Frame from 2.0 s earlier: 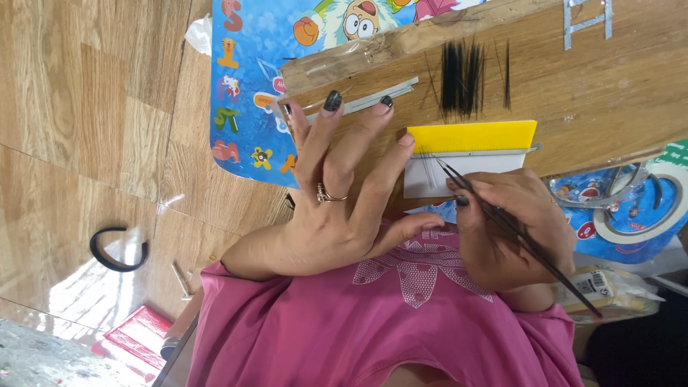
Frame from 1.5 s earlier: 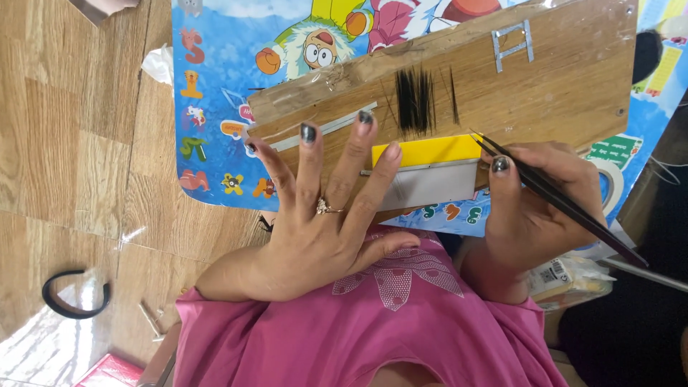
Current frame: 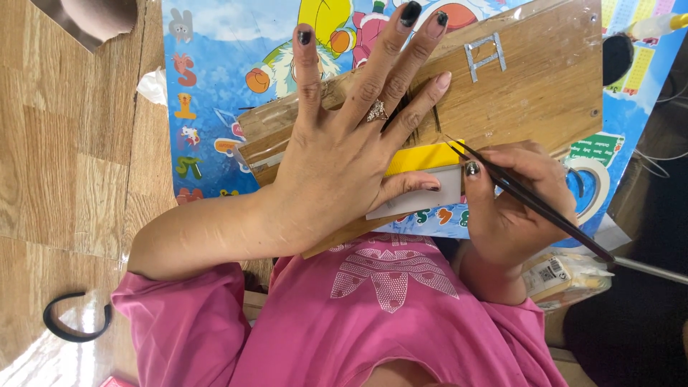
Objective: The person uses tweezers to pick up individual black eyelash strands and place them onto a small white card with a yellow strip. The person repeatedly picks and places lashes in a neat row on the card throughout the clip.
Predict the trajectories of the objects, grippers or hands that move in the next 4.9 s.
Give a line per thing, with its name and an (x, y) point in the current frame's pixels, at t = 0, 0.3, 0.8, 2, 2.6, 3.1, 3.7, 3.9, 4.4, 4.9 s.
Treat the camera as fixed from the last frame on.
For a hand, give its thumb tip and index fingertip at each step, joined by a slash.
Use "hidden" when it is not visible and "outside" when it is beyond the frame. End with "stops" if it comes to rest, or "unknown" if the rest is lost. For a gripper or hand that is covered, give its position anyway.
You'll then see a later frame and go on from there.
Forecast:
black tweezers: (531, 201) (530, 198) (644, 144) (593, 42) (567, 59) (565, 240) (508, 231) (510, 236) stops
black eyelash strand: (441, 131) (439, 131) hidden hidden hidden hidden (398, 197) stops
left hand: (453, 187)/(458, 68) (454, 189)/(454, 68) (458, 199)/(456, 70) (445, 117)/(453, 87) (394, 230)/(368, 171) (396, 224)/(368, 207) (376, 198)/(357, 207) (378, 199)/(362, 203) (381, 197)/(364, 199) (380, 197)/(366, 198)
right hand: (474, 159)/(490, 157) (481, 156)/(490, 159) (604, 118)/(607, 124) (561, 44)/(568, 64) (579, 43)/(597, 57) (511, 223)/(517, 224) (457, 212)/(456, 220) (456, 209)/(445, 227) (454, 212)/(455, 218) (455, 212)/(446, 225)

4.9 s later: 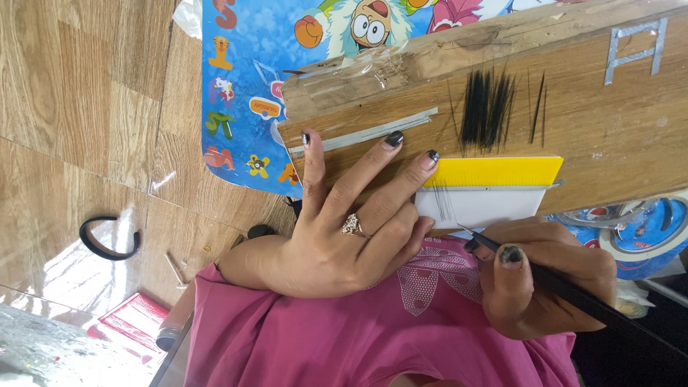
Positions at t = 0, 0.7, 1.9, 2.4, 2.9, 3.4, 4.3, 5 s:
black tweezers: (575, 296) (573, 293) (568, 287) (686, 321) (664, 255) (661, 252) (635, 246) (630, 248)
left hand: (426, 211)/(409, 207) (429, 208)/(409, 205) (459, 257)/(448, 190) (444, 282)/(441, 193) (444, 296)/(426, 192) (535, 277)/(573, 113) (523, 263)/(573, 117) (515, 254)/(560, 99)
right hand: (514, 246)/(495, 252) (510, 242)/(483, 250) (505, 242)/(507, 238) (635, 268)/(632, 268) (598, 189)/(606, 187) (597, 187)/(606, 188) (574, 183)/(581, 182) (571, 184)/(579, 184)

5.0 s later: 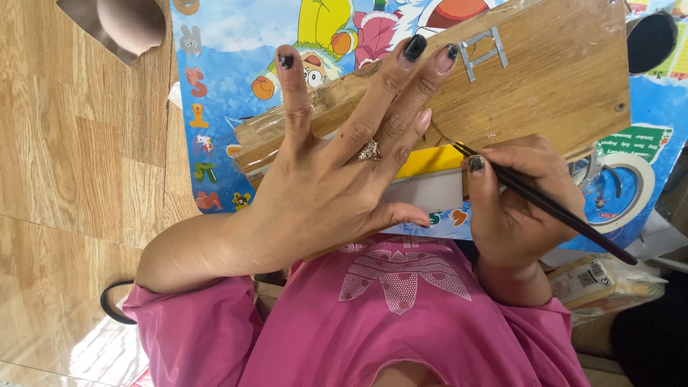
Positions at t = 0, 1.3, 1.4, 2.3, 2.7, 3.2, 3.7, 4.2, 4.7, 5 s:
black tweezers: (542, 201) (547, 191) (545, 191) (555, 192) (578, 194) (547, 189) (546, 190) (546, 195) (573, 195) (601, 189)
left hand: (450, 226)/(439, 90) (424, 214)/(437, 100) (427, 214)/(439, 99) (430, 216)/(460, 98) (421, 219)/(456, 104) (417, 217)/(453, 94) (420, 214)/(454, 94) (416, 214)/(455, 94) (420, 206)/(451, 90) (419, 214)/(450, 98)
right hand: (480, 157)/(490, 157) (488, 147)/(497, 146) (486, 148)/(495, 148) (495, 145)/(501, 143) (516, 145)/(522, 150) (489, 145)/(495, 146) (484, 146)/(495, 145) (489, 148)/(496, 151) (515, 147)/(520, 152) (560, 149)/(563, 154)

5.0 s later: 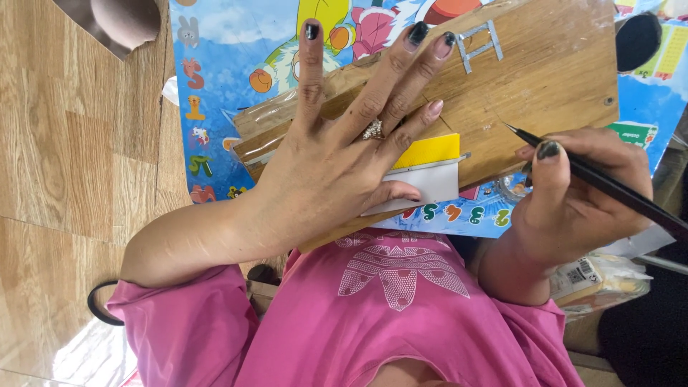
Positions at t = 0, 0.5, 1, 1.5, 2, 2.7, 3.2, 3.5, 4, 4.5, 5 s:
black tweezers: (598, 178) (613, 153) (567, 178) (561, 176) (606, 186) outside outside (670, 63) (645, 47) (667, 50) outside
black eyelash strand: hidden hidden (447, 117) (448, 119) (488, 137) hidden hidden hidden hidden hidden hidden
left hand: (420, 206)/(453, 89) (425, 197)/(442, 84) (431, 191)/(443, 81) (429, 192)/(444, 81) (418, 192)/(442, 84) (450, 50)/(439, 88) (415, 100)/(383, 101) (354, 89)/(351, 93) (369, 87)/(353, 68) (370, 77)/(357, 70) (355, 130)/(350, 139)
right hand: (558, 140)/(560, 146) (552, 123)/(560, 128) (498, 138)/(510, 138) (495, 135)/(502, 138) (544, 146)/(550, 149) (628, 142)/(629, 141) (610, 71)/(613, 77) (578, 43)/(575, 56) (562, 31)/(563, 48) (582, 44)/(581, 58) (636, 134)/(641, 142)

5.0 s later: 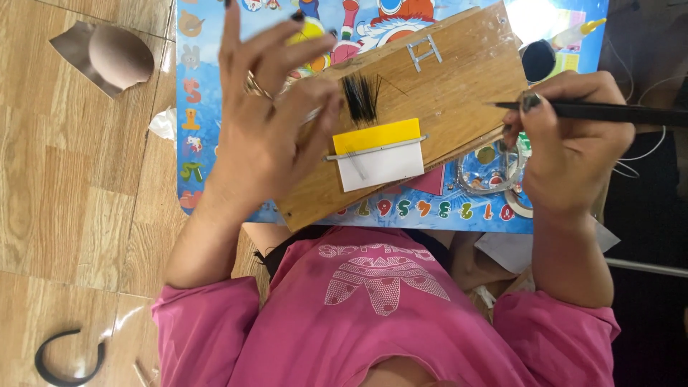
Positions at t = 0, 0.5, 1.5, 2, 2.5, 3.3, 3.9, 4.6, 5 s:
black tweezers: (591, 111) (506, 72) (505, 81) (505, 84) (519, 49) (515, 75) (522, 58) (557, 85) (489, 171)
left hand: (333, 88)/(330, 94) (374, 169)/(349, 85) (370, 159)/(343, 88) (372, 159)/(343, 91) (377, 157)/(346, 91) (374, 153)/(344, 94) (373, 153)/(343, 94) (366, 160)/(335, 78) (393, 184)/(358, 139)
right hand: (531, 97)/(536, 103) (457, 57)/(463, 56) (453, 64)/(462, 59) (452, 61)/(460, 61) (472, 47)/(481, 48) (467, 63)/(471, 60) (478, 49)/(485, 58) (529, 81)/(541, 86) (441, 164)/(437, 181)

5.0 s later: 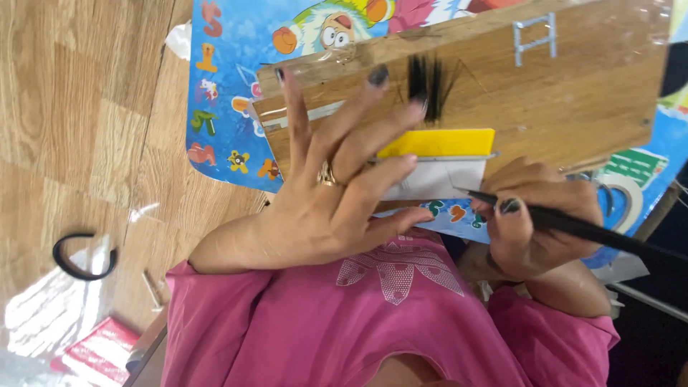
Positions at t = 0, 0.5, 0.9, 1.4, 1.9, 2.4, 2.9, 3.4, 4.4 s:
black tweezers: (570, 225) (530, 240) (529, 236) (528, 233) (528, 231) (528, 213) (527, 209) (522, 224) (607, 179)
black eyelash strand: (448, 177) (427, 187) (429, 186) (427, 183) (427, 183) (424, 177) stops
left hand: (439, 206)/(416, 154) (424, 201)/(381, 147) (436, 216)/(390, 153) (435, 213)/(390, 157) (435, 210)/(391, 156) (438, 213)/(403, 149) (434, 177)/(411, 138) (442, 214)/(416, 132) (442, 213)/(398, 107)
right hand: (509, 199)/(494, 209) (473, 209)/(462, 218) (476, 205)/(467, 213) (474, 205)/(463, 210) (474, 202)/(465, 209) (474, 181)/(469, 209) (474, 179)/(469, 200) (469, 192)/(460, 189) (560, 136)/(570, 134)

